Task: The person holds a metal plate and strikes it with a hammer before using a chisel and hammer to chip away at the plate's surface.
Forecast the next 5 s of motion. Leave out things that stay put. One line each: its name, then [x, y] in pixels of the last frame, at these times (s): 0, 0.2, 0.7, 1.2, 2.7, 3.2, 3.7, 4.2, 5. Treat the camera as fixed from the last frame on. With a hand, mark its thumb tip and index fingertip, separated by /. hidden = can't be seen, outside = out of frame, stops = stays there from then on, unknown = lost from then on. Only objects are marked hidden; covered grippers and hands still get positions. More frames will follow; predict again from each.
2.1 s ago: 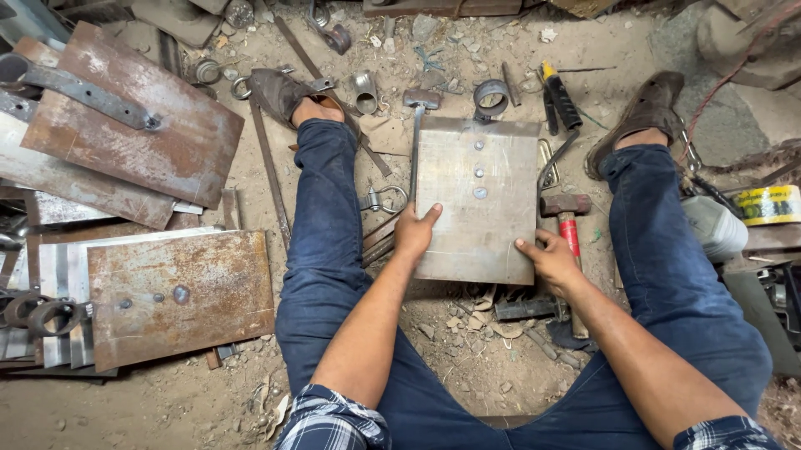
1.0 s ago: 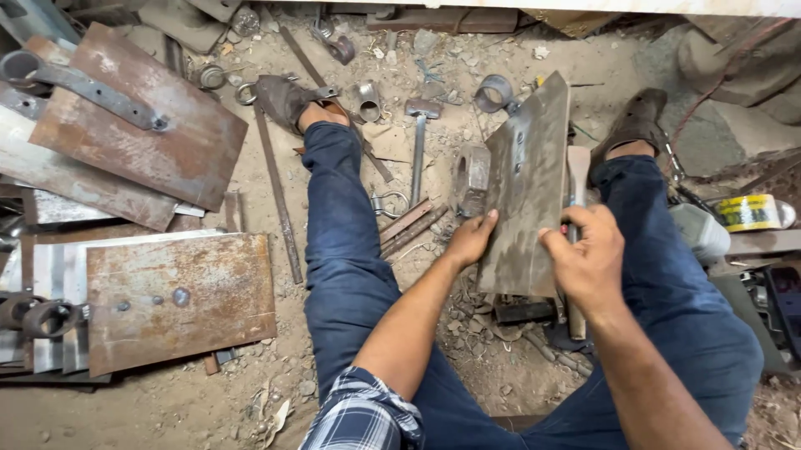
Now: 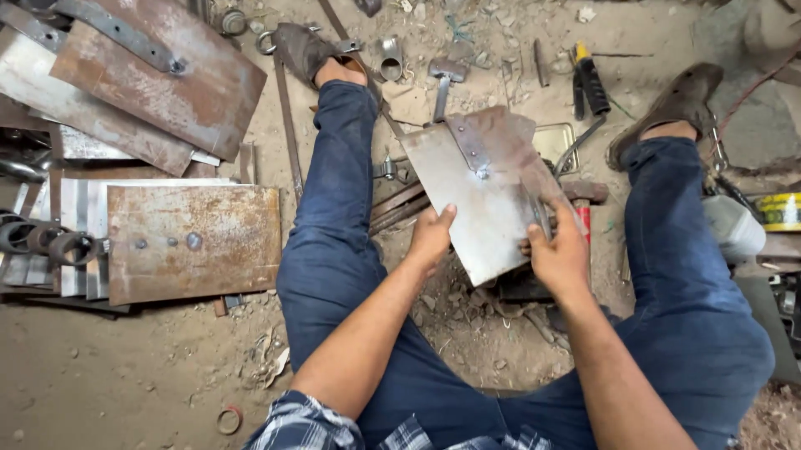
grey steel hoe blade with ring socket and three rivets: [483, 190] [487, 189] [484, 186] [486, 186] [484, 188] [484, 188] [485, 165] [499, 164] [554, 196]
flat steel chisel: [537, 210] [527, 214] [520, 220] [519, 220] [531, 222] [593, 258] hidden hidden hidden
left hand: [449, 206]/[459, 205] [454, 206]/[462, 206] [457, 206]/[456, 212] [464, 220]/[461, 218] [465, 212]/[462, 215] [440, 191]/[447, 198] [420, 181]/[438, 182] [426, 192]/[439, 186] [478, 212]/[486, 201]
right hand: [531, 228]/[544, 200] [525, 233]/[539, 203] [517, 240]/[528, 211] [512, 241]/[526, 211] [533, 238]/[542, 215] [596, 250]/[598, 241] [571, 262]/[576, 254] [632, 222]/[605, 218] [600, 285]/[591, 270]

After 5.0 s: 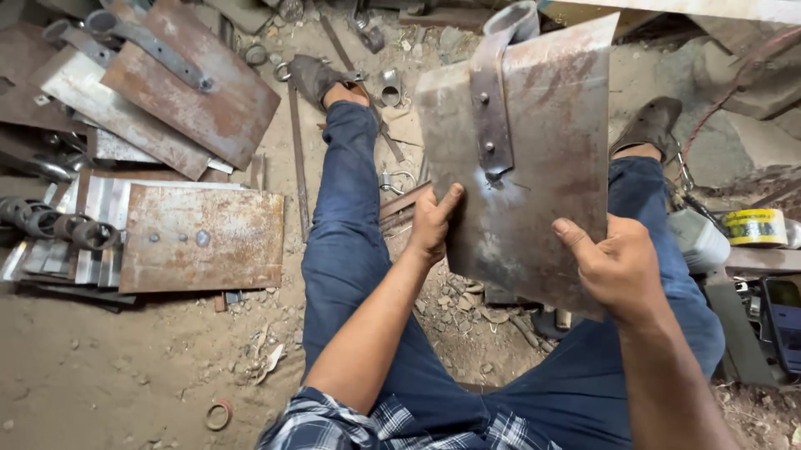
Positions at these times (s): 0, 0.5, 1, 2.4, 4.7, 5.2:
grey steel hoe blade with ring socket and three rivets: [519, 169] [451, 193] [309, 155] [224, 223] stops
rusty steel hoe blade with ring socket and one rivet: [194, 81] [194, 81] [194, 81] [194, 81] [218, 78] [224, 81]
flat steel chisel: hidden hidden hidden [509, 255] [550, 264] [535, 256]
left hand: [459, 186]/[467, 181] [505, 210]/[521, 217] [278, 187]/[276, 178] [158, 242]/[131, 249] [139, 16]/[151, 17] [143, 29]/[154, 45]
right hand: [552, 230]/[547, 225] [525, 230]/[521, 216] [469, 263]/[461, 227] [500, 261]/[499, 246] [577, 252]/[607, 214] [565, 252]/[574, 210]

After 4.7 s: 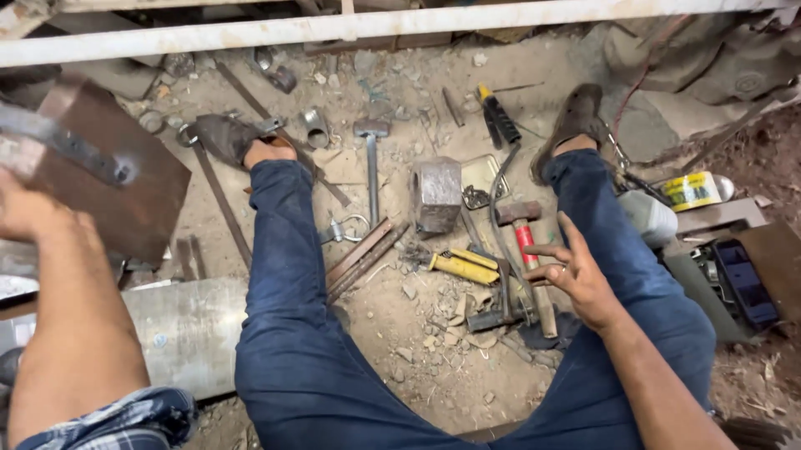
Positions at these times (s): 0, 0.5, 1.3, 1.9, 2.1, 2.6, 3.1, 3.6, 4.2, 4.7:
rusty steel hoe blade with ring socket and one rivet: [103, 171] [115, 192] [456, 240] [504, 192] [478, 222] [478, 286] [461, 229] [452, 200] [440, 195] [431, 206]
flat steel chisel: [522, 283] [506, 280] [502, 269] hidden hidden hidden hidden hidden hidden hidden
left hand: outside outside [455, 276]/[453, 271] [456, 276]/[447, 232] [511, 266]/[558, 194] [503, 286]/[481, 242] [411, 213]/[409, 230] [398, 219]/[394, 233] [405, 226]/[396, 225] [387, 234]/[388, 232]
right hand: [545, 268]/[558, 214] [534, 274]/[527, 220] [564, 238]/[512, 247] [553, 268]/[546, 219] [549, 275]/[539, 229] [601, 248]/[569, 243] [527, 241]/[503, 243] [496, 207]/[489, 214] [483, 218]/[484, 211] [508, 244]/[517, 247]

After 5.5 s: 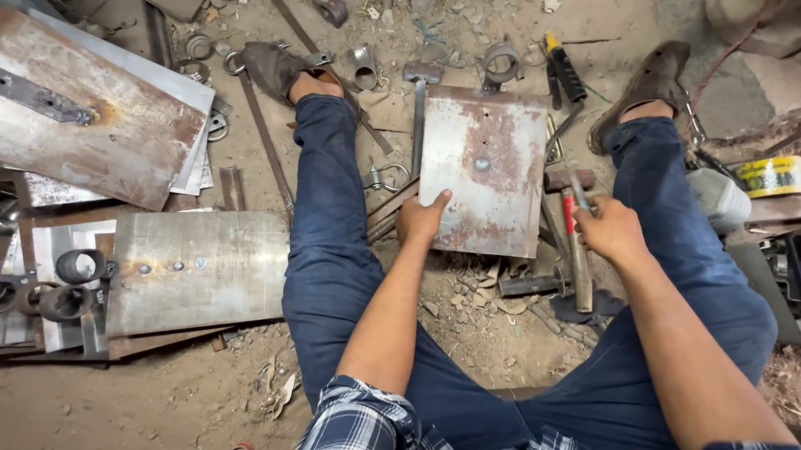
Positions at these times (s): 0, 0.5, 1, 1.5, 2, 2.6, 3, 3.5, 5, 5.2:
flat steel chisel: [579, 194] [493, 142] [505, 238] [514, 220] stops
right hand: [569, 219]/[578, 230] [504, 158]/[480, 132] [512, 250]/[494, 224] [532, 237]/[532, 217] [526, 234]/[532, 215] stops

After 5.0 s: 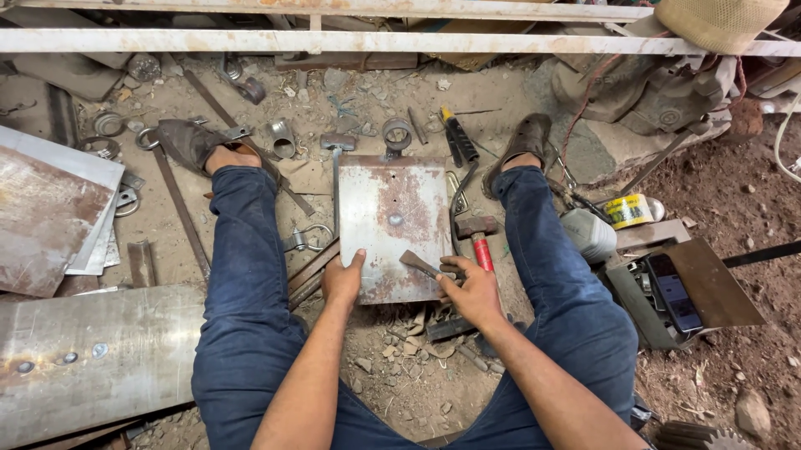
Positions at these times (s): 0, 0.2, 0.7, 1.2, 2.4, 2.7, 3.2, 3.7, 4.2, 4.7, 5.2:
flat steel chisel: [428, 269] [428, 268] [429, 268] [428, 268] [428, 269] [422, 269] [405, 195] [398, 212] [428, 257] [452, 253] [457, 249]
right hand: [439, 278]/[442, 260] [439, 277]/[442, 260] [440, 276]/[442, 259] [439, 276]/[442, 260] [428, 295]/[432, 269] [431, 285]/[426, 260] [408, 215]/[398, 198] [400, 231]/[398, 204] [436, 277]/[425, 243] [447, 263]/[457, 251] [451, 252]/[471, 233]

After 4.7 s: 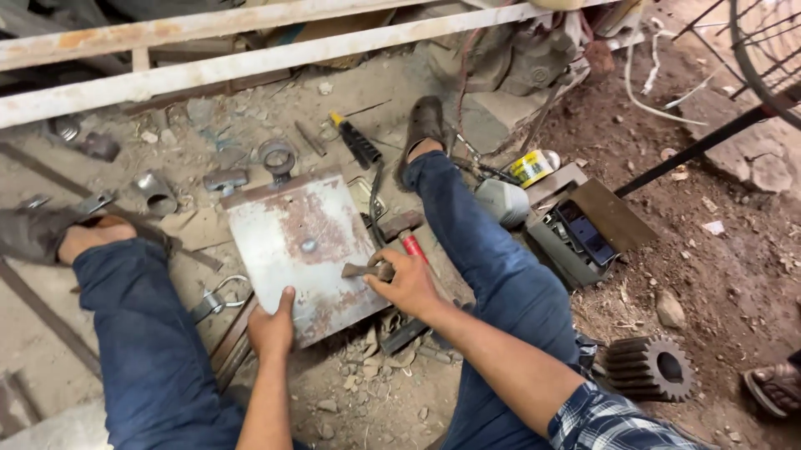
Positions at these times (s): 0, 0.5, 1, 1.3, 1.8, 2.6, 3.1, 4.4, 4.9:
right hand: [366, 282]/[373, 266] [367, 270]/[381, 244] [367, 271]/[376, 244] [367, 269]/[376, 240] [365, 265]/[380, 243] [369, 261]/[383, 238] stops

